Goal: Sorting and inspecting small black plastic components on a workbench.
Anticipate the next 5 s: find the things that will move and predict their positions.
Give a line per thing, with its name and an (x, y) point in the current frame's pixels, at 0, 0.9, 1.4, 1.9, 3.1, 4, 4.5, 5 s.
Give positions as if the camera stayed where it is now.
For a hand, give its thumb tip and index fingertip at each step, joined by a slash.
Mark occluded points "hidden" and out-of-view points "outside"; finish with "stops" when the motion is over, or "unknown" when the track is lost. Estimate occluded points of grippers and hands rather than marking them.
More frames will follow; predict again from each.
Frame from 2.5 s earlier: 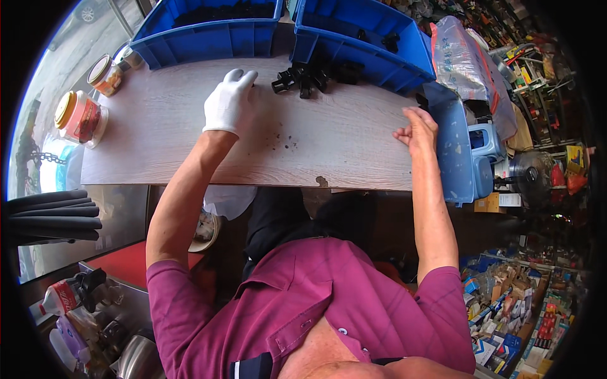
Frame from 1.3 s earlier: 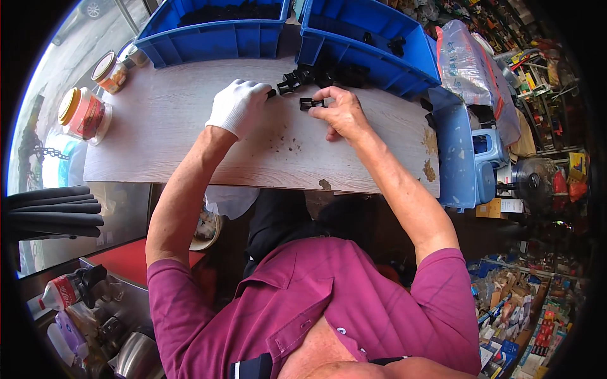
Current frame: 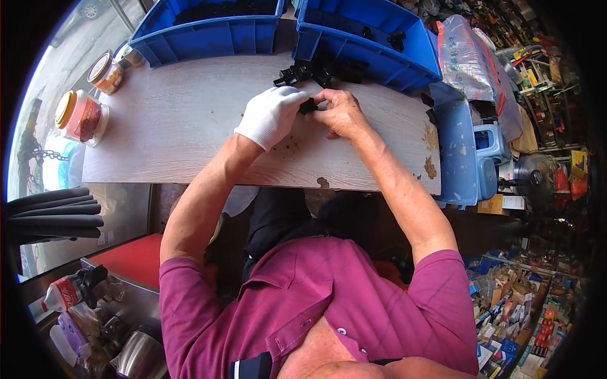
blue plastic bin: (209, 25) (209, 25) (209, 25) (209, 25) (209, 25) (209, 25) (206, 10) (206, 14)
large heap of black plastic parts: (223, 11) (223, 11) (223, 11) (223, 11) (223, 11) (223, 11) (214, 13) (208, 22)
small cluster of black plastic parts: (302, 73) (307, 75) (347, 94) stops
black plastic insert: (303, 106) (321, 112) hidden hidden hidden hidden hidden hidden
black plastic buckle frame: (312, 105) (330, 115) (436, 116) hidden hidden hidden hidden hidden
left hand: (292, 106)/(306, 96) (293, 89)/(289, 63) (343, 114)/(346, 89) (341, 113)/(343, 92) (319, 87)/(318, 74) (254, 40)/(249, 14) (233, 55)/(225, 42) (229, 69)/(223, 55)
right hand: (309, 114)/(310, 107) (328, 122)/(335, 115) (436, 111)/(442, 114) (418, 99)/(425, 93) (386, 114)/(386, 114) (386, 118)/(387, 118) (362, 100)/(361, 100) (284, 57)/(298, 56)

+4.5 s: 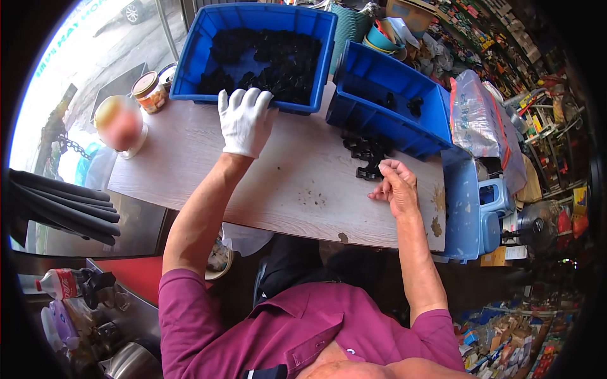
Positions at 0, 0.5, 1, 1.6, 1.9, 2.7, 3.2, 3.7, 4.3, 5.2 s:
large heap of black plastic parts: (264, 64) (257, 72) (258, 69) (249, 69) (250, 79) (265, 88) (264, 83) (262, 76) (261, 66) (261, 65)
left hand: (275, 108)/(269, 95) (270, 120)/(267, 107) (271, 119)/(265, 108) (314, 65)/(322, 39) (287, 76)/(283, 63) (248, 58)/(229, 47) (246, 102)/(234, 78) (224, 104)/(245, 83) (245, 104)/(247, 76) (261, 81)/(234, 59)
right hand: (382, 165)/(381, 164) (321, 120)/(331, 118) (307, 92)/(320, 95) (312, 103)/(323, 96) (314, 103)/(323, 95) (313, 101)/(319, 95) (312, 98)/(319, 94) (310, 94)/(319, 90) (312, 77)/(318, 82) (311, 85)/(317, 87)

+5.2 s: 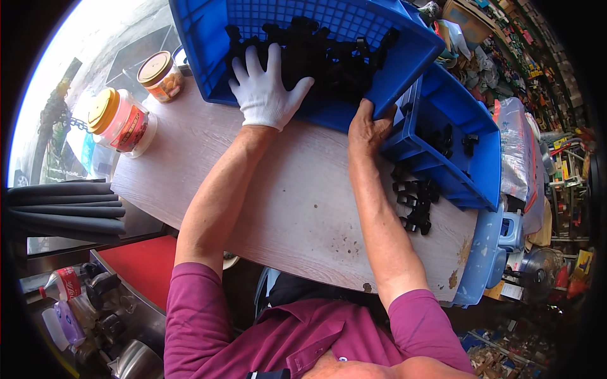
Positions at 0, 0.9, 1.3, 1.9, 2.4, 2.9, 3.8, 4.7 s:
large heap of black plastic parts: (311, 63) (302, 73) (298, 82) (300, 85) (298, 91) (294, 110) (293, 119) (296, 131)
left hand: (307, 79)/(276, 46) (312, 87)/(290, 65) (288, 102)/(281, 79) (271, 64)/(258, 51) (276, 57)/(254, 56) (273, 93)/(266, 85) (306, 76)/(295, 63) (348, 86)/(347, 63)

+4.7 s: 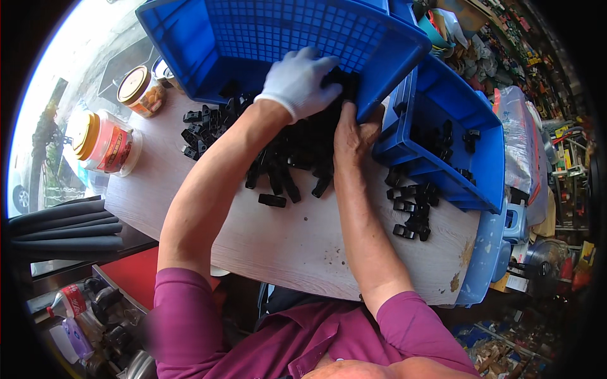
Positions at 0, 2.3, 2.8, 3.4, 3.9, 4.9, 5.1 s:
large heap of black plastic parts: (283, 137) (276, 149) (270, 150) (272, 157) (274, 158) (264, 156) (264, 156)
left hand: (335, 86)/(332, 60) (304, 96)/(298, 86) (291, 88)/(279, 76) (302, 101)/(299, 98) (323, 108)/(320, 87) (262, 77)/(266, 74) (242, 74)/(246, 72)
right hand: (349, 102)/(356, 103) (350, 101)/(360, 99) (351, 100)/(363, 95) (357, 84)/(367, 83) (354, 79)/(367, 79) (362, 70)/(377, 69) (363, 70)/(376, 69)

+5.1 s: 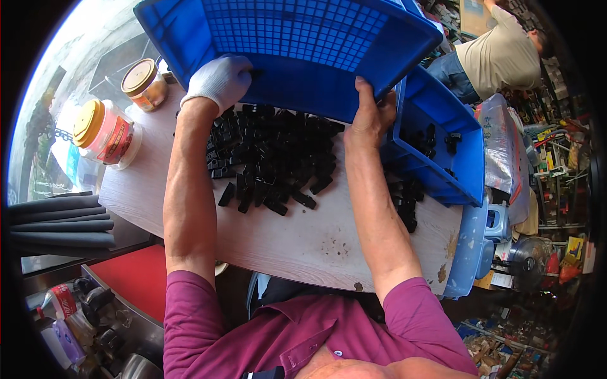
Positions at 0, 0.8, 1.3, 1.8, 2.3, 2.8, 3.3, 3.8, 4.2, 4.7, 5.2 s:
blue plastic bin: (288, 43) (286, 45) (292, 36) (301, 43) (296, 49) (295, 53) (289, 61) (288, 68) (294, 75) stops
left hand: (247, 75)/(250, 73) (255, 85)/(252, 83) (246, 80)/(247, 70) (242, 80)/(241, 81) (253, 90)/(263, 70) (255, 69)/(265, 61) (257, 67)/(268, 62) (258, 67)/(270, 51) (297, 145)/(310, 141) (306, 205)/(317, 198) (328, 196)/(342, 188)
right hand: (360, 78)/(370, 77) (360, 77)/(371, 78) (360, 75)/(372, 76) (363, 72)/(373, 73) (359, 64)/(364, 67) (354, 69)/(363, 70) (354, 79)/(357, 81) (363, 81)/(369, 81) (357, 136)/(354, 132) (409, 200)/(405, 195) (411, 219)/(411, 212)

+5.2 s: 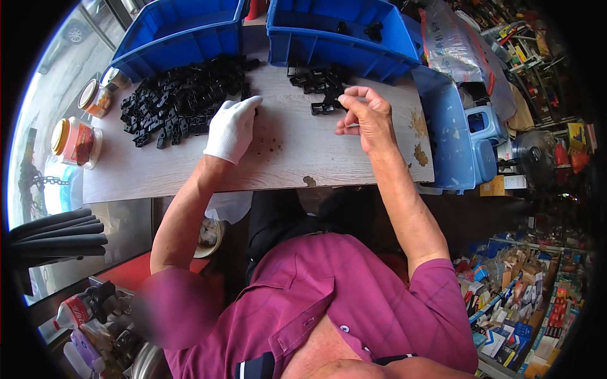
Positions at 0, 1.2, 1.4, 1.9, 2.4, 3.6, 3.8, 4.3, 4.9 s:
black plastic insert: (255, 110) (308, 122) (310, 123) (315, 122) (403, 94) hidden hidden hidden hidden
black plastic buckle frame: (322, 108) (315, 121) (317, 121) (321, 122) (406, 97) hidden hidden hidden hidden
black plastic insert: hidden hidden hidden hidden hidden (316, 121) (327, 118) (346, 127) (336, 126)
black plastic buckle frame: hidden hidden hidden hidden (341, 100) (356, 113) (345, 119) (350, 126) (344, 126)
left hand: (251, 109)/(261, 97) (299, 122)/(310, 112) (300, 124)/(312, 114) (302, 133)/(312, 120) (251, 97)/(250, 92) (311, 131)/(314, 116) (321, 125)/(326, 112) (335, 130)/(345, 121) (322, 126)/(330, 111)
right hand: (341, 97)/(343, 94) (317, 131)/(312, 120) (317, 131)/(311, 119) (316, 131)/(310, 119) (398, 95)/(403, 96) (351, 122)/(358, 111) (347, 128)/(349, 118) (345, 135)/(338, 124) (342, 134)/(342, 124)

